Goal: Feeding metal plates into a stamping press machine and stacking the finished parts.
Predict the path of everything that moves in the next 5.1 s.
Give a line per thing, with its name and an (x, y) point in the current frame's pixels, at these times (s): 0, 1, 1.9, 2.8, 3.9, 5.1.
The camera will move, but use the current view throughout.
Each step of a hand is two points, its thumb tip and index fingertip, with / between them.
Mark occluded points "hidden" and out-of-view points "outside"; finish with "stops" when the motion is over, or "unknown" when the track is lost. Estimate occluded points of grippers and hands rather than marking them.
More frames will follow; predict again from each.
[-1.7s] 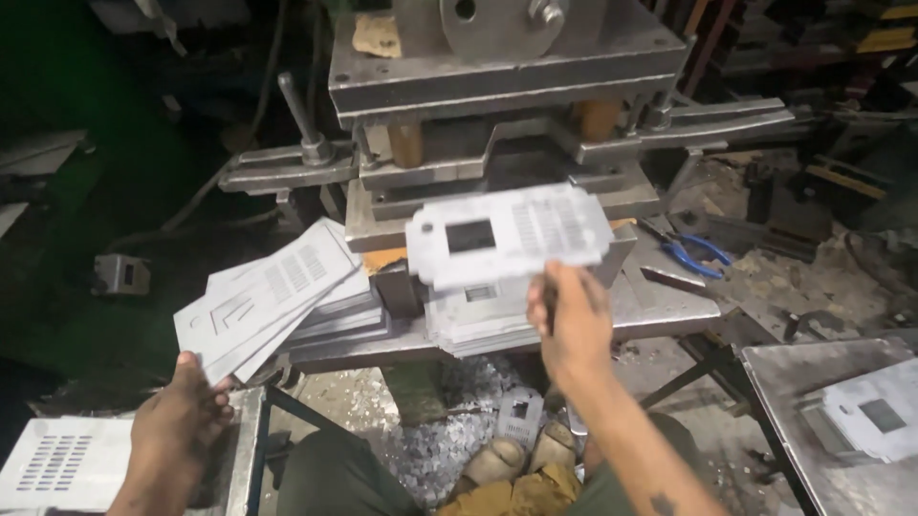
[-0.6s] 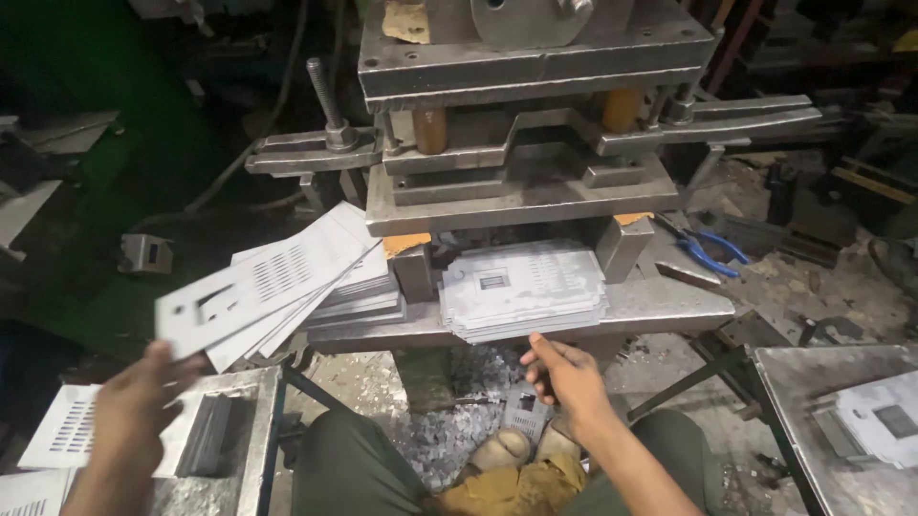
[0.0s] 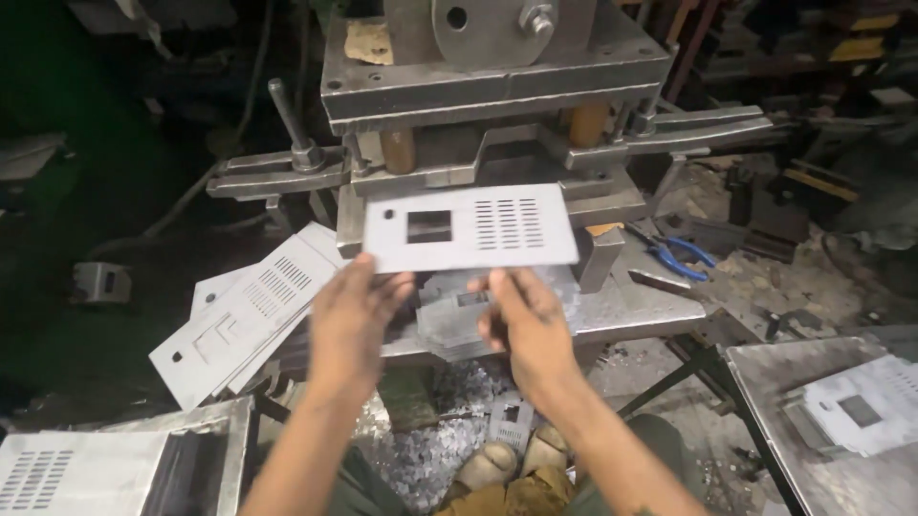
slotted metal plate: (470, 228) hidden hidden (490, 295) stops
slotted metal plate: (244, 318) (244, 318) (227, 323) (467, 231) (491, 203) hidden
left hand: (362, 258)/(375, 261) (133, 423)/(204, 409) (151, 412)/(168, 407) (354, 272)/(369, 270) (329, 392)/(352, 388) (198, 400)/(230, 409)
right hand: (496, 268)/(482, 270) (510, 178)/(490, 178) (506, 167)/(489, 157) (525, 306)/(510, 319) (509, 210)/(506, 204) (506, 203)/(494, 200)

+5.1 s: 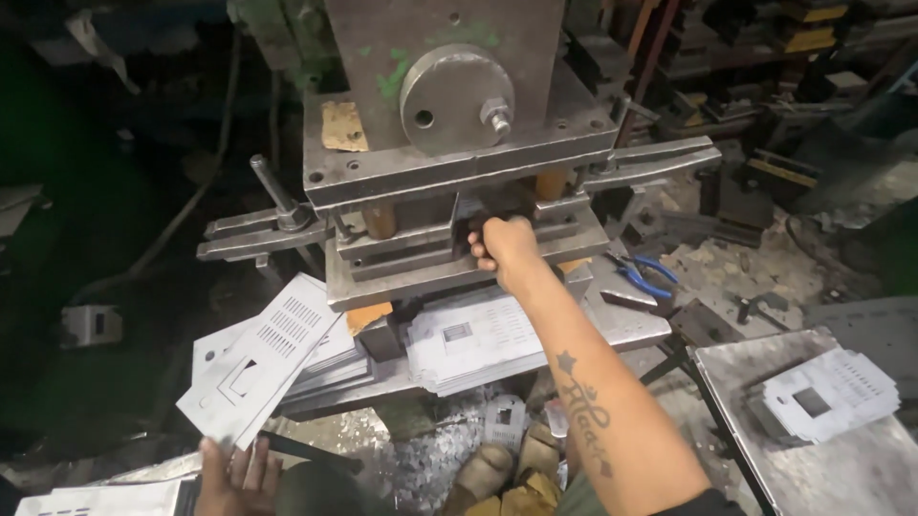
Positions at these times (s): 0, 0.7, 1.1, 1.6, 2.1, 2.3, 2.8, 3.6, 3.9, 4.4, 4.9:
slotted metal plate: hidden hidden (482, 315) (467, 350) (467, 350) (467, 350) (467, 350) (467, 350) hidden hidden hidden
slotted metal plate: (261, 360) (263, 356) (217, 424) (412, 314) hidden hidden hidden (491, 217) (503, 335) (482, 332) (482, 332)
slotted metal plate: hidden hidden (231, 385) (231, 385) (231, 385) (231, 385) (231, 385) (232, 380) (314, 361) (474, 256) hidden
left hand: (201, 446)/(234, 448) (192, 431)/(211, 438) (130, 506)/(143, 496) (314, 383)/(320, 367) (413, 288)/(435, 286) (390, 376)/(410, 366) (148, 476)/(194, 461) (154, 460)/(175, 452) (240, 410)/(254, 406) (395, 266)/(410, 270) (351, 404)/(367, 393)
right hand: (488, 229)/(476, 227) (492, 226)/(475, 217) (525, 334)/(516, 327) (508, 365)/(497, 367) (485, 238)/(475, 243) (488, 232)/(477, 240) (496, 232)/(480, 229) (492, 239)/(488, 239) (541, 362)/(534, 365) (489, 271)/(475, 266) (493, 225)/(475, 220)

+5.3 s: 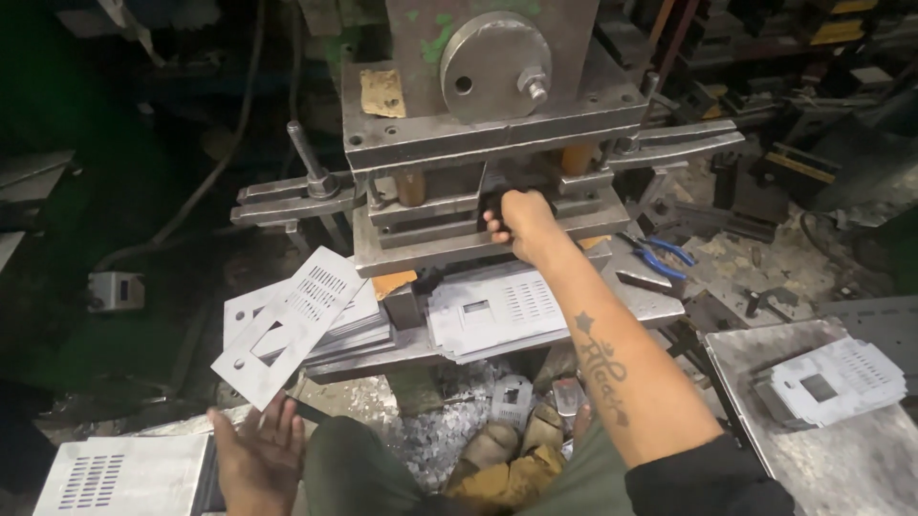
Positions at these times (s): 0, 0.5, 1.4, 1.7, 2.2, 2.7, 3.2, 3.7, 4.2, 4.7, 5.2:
slotted metal plate: hidden hidden (520, 301) (498, 313) (498, 313) (498, 313) (498, 313) (498, 313) (498, 313) hidden hidden
slotted metal plate: (290, 325) (283, 333) (274, 339) (426, 277) (515, 184) hidden hidden hidden (496, 238) (503, 310) (503, 310)
slotted metal plate: hidden hidden hidden (300, 313) (300, 313) (300, 313) (300, 313) (300, 313) (290, 318) (293, 334) (297, 328)
left hand: (214, 421)/(260, 403) (239, 411)/(247, 404) (208, 426)/(227, 418) (336, 336)/(347, 326) (422, 262)/(435, 254) (247, 336)/(247, 323) (231, 353)/(236, 376) (220, 358)/(226, 357) (200, 363)/(208, 370) (219, 387)/(237, 397) (239, 380)/(266, 395)
right hand: (509, 209)/(489, 205) (506, 204)/(489, 204) (551, 329)/(546, 330) (532, 336)/(522, 351) (505, 208)/(494, 210) (517, 207)/(499, 195) (510, 206)/(496, 202) (515, 205)/(501, 199) (529, 259)/(519, 265) (546, 331)/(529, 353) (540, 346)/(525, 367)

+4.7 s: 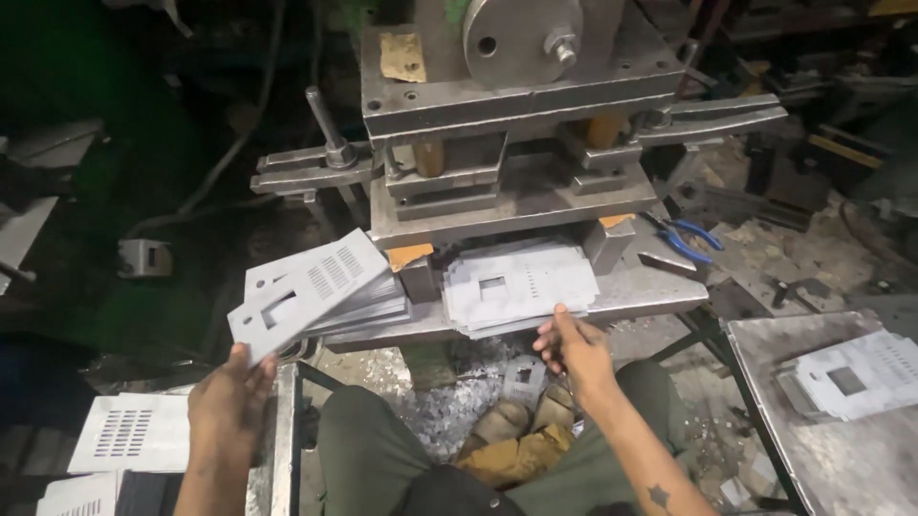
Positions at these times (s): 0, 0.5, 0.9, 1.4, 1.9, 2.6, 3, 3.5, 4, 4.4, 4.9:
slotted metal plate: (308, 295) (313, 289) (297, 301) (294, 305) (297, 302) (285, 318) (269, 292) (288, 293) (219, 309) (438, 262) hidden
left hand: (236, 353)/(253, 363) (255, 347)/(281, 363) (249, 372)/(258, 374) (263, 390)/(255, 379) (243, 371)/(270, 382) (216, 385)/(236, 390) (190, 351)/(206, 359) (202, 344)/(217, 347) (130, 369)/(146, 369) (340, 301)/(359, 301) (437, 263)/(456, 252)
right hand: (561, 309)/(543, 331) (555, 324)/(538, 345) (556, 338)/(541, 355) (549, 342)/(534, 358) (541, 340)/(527, 357) (551, 349)/(538, 365) (552, 350)/(539, 366) (549, 354)/(536, 370) (550, 353)/(536, 369) (499, 329)/(494, 320) (520, 177)/(507, 176)

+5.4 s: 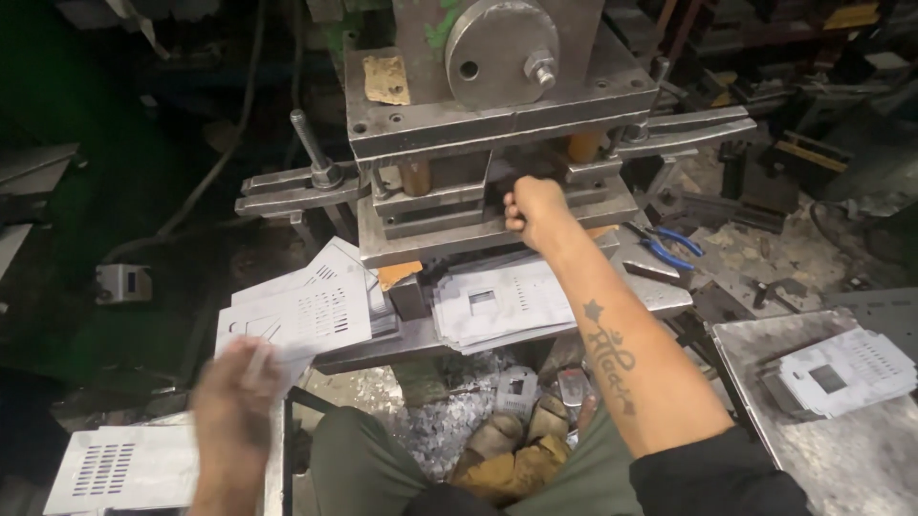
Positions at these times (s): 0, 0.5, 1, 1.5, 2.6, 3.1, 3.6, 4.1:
slotted metal plate: hidden hidden (502, 216) (510, 298) (510, 298) (510, 298) (510, 298) hidden
slotted metal plate: (293, 321) (292, 322) (264, 347) (417, 279) hidden hidden hidden (520, 293)
left hand: (246, 346)/(251, 343) (207, 374)/(220, 379) (192, 418)/(196, 416) (316, 322)/(325, 317) (228, 410)/(270, 398) (241, 381)/(266, 390) (226, 385)/(214, 380) (468, 305)/(474, 293)
right hand: (524, 196)/(512, 188) (518, 202)/(506, 197) (529, 223)/(526, 223) (535, 313)/(525, 323) (526, 203)/(508, 192) (521, 202)/(504, 196) (518, 191)/(507, 173) (551, 310)/(551, 322)

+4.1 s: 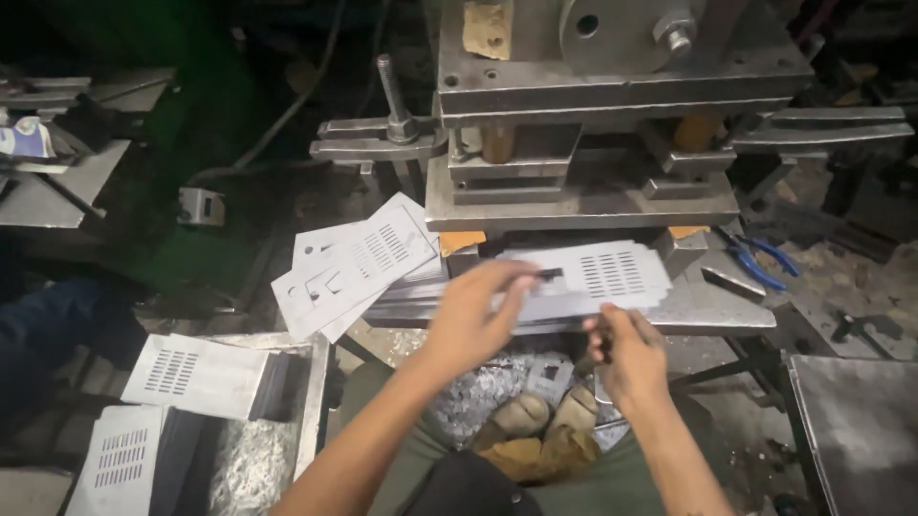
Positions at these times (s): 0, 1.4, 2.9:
stack of notched metal plates: (562, 308) (585, 354) (588, 243)
left hand: (525, 281)/(532, 269) (568, 330)/(536, 315) (598, 299)/(535, 236)
right hand: (606, 301)/(604, 313) (587, 346)/(578, 349) (596, 294)/(596, 265)

